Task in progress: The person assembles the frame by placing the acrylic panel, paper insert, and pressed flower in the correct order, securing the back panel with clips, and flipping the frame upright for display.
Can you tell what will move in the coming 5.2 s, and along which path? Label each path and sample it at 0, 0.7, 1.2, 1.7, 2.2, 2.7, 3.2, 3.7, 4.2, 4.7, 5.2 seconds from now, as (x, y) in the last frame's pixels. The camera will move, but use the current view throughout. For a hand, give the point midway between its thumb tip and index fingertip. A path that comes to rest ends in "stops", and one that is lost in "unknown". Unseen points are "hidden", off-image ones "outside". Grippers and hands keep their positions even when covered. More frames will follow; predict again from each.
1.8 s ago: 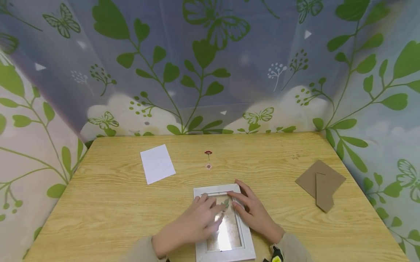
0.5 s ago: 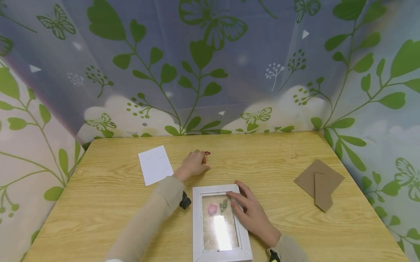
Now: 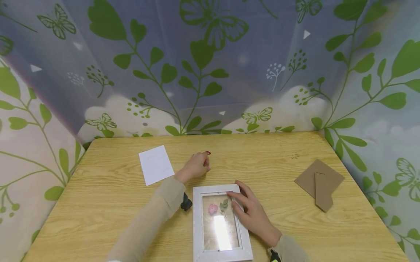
small purple pressed daisy: hidden (206, 167) (207, 183) (212, 215) (214, 232) stops
left hand: (209, 165) (207, 160) (212, 176) (216, 207) (216, 219) (217, 217) (218, 181) (210, 155) (205, 155) stops

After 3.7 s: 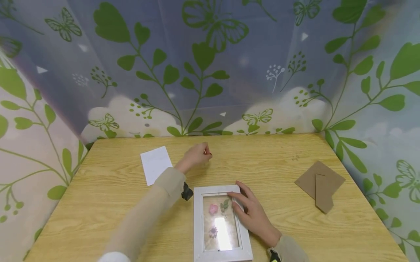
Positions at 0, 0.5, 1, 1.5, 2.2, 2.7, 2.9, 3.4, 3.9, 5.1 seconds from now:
dark red pressed flower with stem: (208, 154) (208, 154) (208, 154) (207, 154) (210, 154) (226, 180) (228, 197) (228, 228) (227, 230) (228, 234)
left hand: (210, 155) (206, 155) (201, 153) (203, 153) (200, 156) (214, 180) (217, 196) (223, 213) (222, 216) (228, 222)

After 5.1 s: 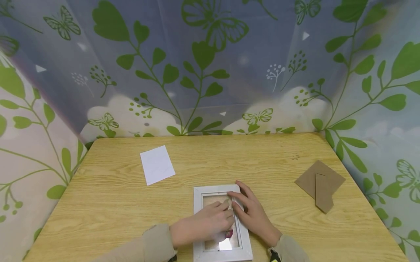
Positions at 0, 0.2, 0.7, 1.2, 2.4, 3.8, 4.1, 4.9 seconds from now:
white paper insert: (157, 164) (157, 164) (157, 164) (157, 164) (152, 169) (148, 175) stops
left hand: (228, 221) (227, 218) (221, 203) (176, 161) (152, 166) (145, 177) (144, 177) (149, 171)

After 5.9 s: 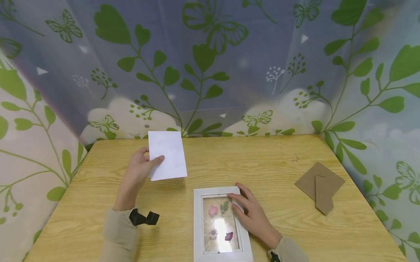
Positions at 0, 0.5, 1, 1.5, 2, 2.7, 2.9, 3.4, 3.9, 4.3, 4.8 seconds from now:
white paper insert: (167, 155) (196, 169) (213, 209) (221, 223) stops
left hand: (163, 153) (185, 167) (201, 201) (208, 215) (209, 213) (205, 212) (204, 213) (215, 227) (215, 228) (215, 227) (215, 231)

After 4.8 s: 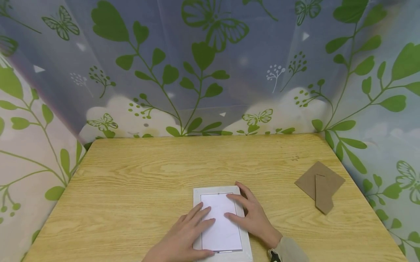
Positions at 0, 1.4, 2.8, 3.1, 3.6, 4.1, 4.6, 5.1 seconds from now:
left hand: (215, 230) (215, 231) (210, 215) (210, 216) (210, 215) (205, 213) (202, 214) (201, 212)
right hand: (226, 200) (224, 203) (223, 203) (223, 203) (237, 186) (293, 172) (312, 180) (312, 179)

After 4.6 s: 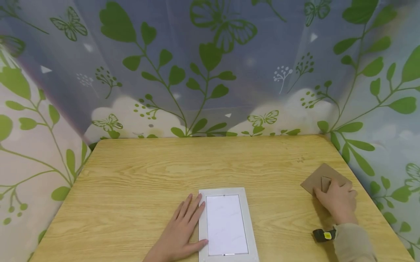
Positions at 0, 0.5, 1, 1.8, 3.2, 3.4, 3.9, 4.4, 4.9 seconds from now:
white paper insert: (226, 224) (226, 222) (226, 217) (217, 218) (217, 218) (217, 218) hidden hidden hidden
brown back panel with stand: (326, 185) (325, 186) (322, 186) (300, 184) (234, 212) (230, 215) (225, 217) stops
right hand: (318, 182) (318, 180) (314, 178) (292, 175) (233, 205) (228, 208) (222, 210) stops

